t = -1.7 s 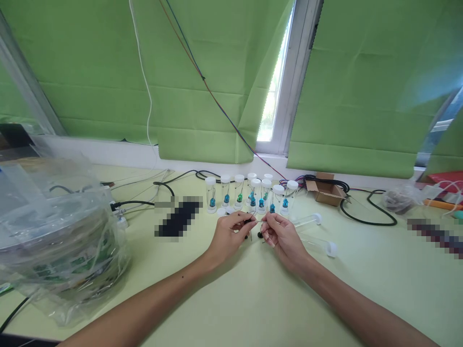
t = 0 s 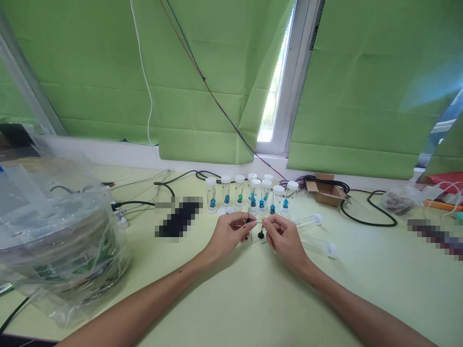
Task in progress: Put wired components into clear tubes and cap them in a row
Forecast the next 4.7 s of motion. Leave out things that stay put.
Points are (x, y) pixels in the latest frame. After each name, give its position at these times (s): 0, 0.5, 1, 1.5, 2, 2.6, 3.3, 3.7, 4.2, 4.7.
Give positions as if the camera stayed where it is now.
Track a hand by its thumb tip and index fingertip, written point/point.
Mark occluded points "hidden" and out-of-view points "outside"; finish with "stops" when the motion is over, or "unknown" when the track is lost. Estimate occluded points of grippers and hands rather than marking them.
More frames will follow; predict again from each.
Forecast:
right hand: (263, 218)/(266, 232) (264, 216)/(264, 228) (263, 220)/(258, 215) (263, 220)/(258, 216) (265, 217)/(263, 226) (268, 215)/(266, 225) (263, 217)/(264, 216) (264, 218)/(265, 225) (263, 218)/(265, 229) (262, 218)/(266, 229)

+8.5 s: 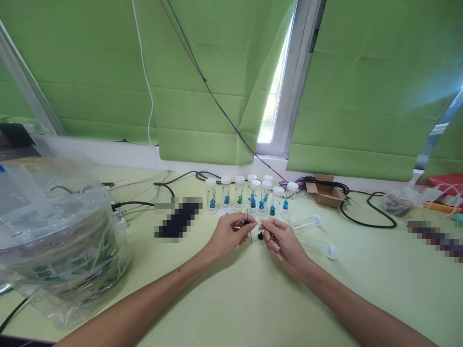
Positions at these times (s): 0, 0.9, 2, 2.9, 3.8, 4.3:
right hand: (263, 218)/(264, 229) (265, 218)/(267, 232) (264, 219)/(264, 219) (264, 219)/(267, 234) (262, 222)/(262, 227) (266, 218)/(269, 236)

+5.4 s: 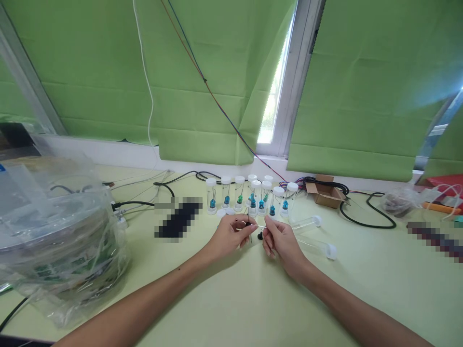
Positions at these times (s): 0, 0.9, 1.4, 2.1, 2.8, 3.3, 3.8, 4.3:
left hand: (258, 226)/(258, 231) (258, 225)/(257, 229) (258, 225)/(257, 230) (258, 225)/(258, 231) (252, 217)/(250, 221) (250, 221)/(250, 221) (250, 220)/(251, 222) (256, 231)/(260, 230)
right hand: (265, 215)/(265, 236) (266, 225)/(270, 236) (265, 225)/(275, 239) (264, 226)/(273, 241) (265, 221)/(266, 232) (263, 227)/(264, 235) (265, 225)/(262, 232) (267, 218)/(264, 223)

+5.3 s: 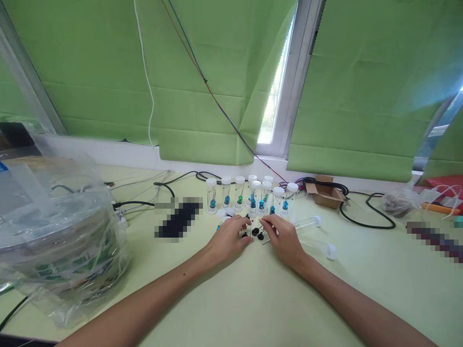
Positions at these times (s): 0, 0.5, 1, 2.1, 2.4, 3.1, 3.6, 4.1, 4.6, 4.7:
small black component with thin wires: (255, 232) (255, 233) (253, 233) (250, 222) (248, 221) (251, 226) (252, 228) (252, 226) stops
small black round component: (260, 236) (260, 236) (260, 236) (260, 234) (260, 234) (256, 228) (256, 230) (255, 228) stops
left hand: (252, 238)/(253, 228) (253, 235)/(256, 219) (254, 237)/(262, 236) (252, 217)/(249, 220) (251, 216)/(249, 219) (254, 220)/(253, 224) (257, 223)/(256, 228) (256, 221)/(255, 225) (253, 218)/(253, 222) (253, 218)/(253, 221)
right hand: (264, 222)/(260, 226) (262, 223)/(257, 226) (259, 227)/(253, 226) (258, 237)/(260, 237) (258, 236)/(260, 236) (255, 232)/(257, 234) (255, 234)/(256, 237) (253, 232)/(255, 235) (254, 230)/(257, 232) (253, 232)/(257, 230)

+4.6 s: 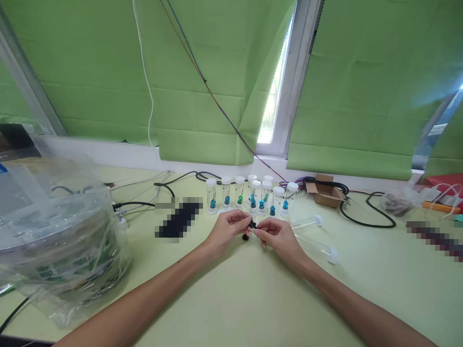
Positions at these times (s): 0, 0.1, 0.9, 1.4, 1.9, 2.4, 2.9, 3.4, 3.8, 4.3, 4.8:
small black component with thin wires: (252, 224) (252, 223) (251, 220) (253, 220) (253, 221) (255, 223) (255, 220) (253, 214) (253, 220) (252, 222) (254, 225)
left hand: (253, 218)/(253, 221) (253, 218)/(253, 221) (251, 214)/(249, 217) (250, 215)/(250, 218) (251, 217)/(250, 217) (252, 220)/(252, 216) (253, 220)/(253, 215) (249, 210)/(242, 209) (254, 213)/(251, 228) (254, 216)/(251, 227) (256, 220)/(253, 225)
right hand: (254, 230)/(257, 231) (253, 232)/(257, 230) (259, 228)/(256, 226) (261, 227)/(258, 222) (261, 226)/(260, 224) (263, 219)/(261, 228) (259, 221)/(261, 221) (261, 222)/(264, 222) (259, 225)/(261, 223) (259, 225)/(258, 226) (264, 218)/(264, 241)

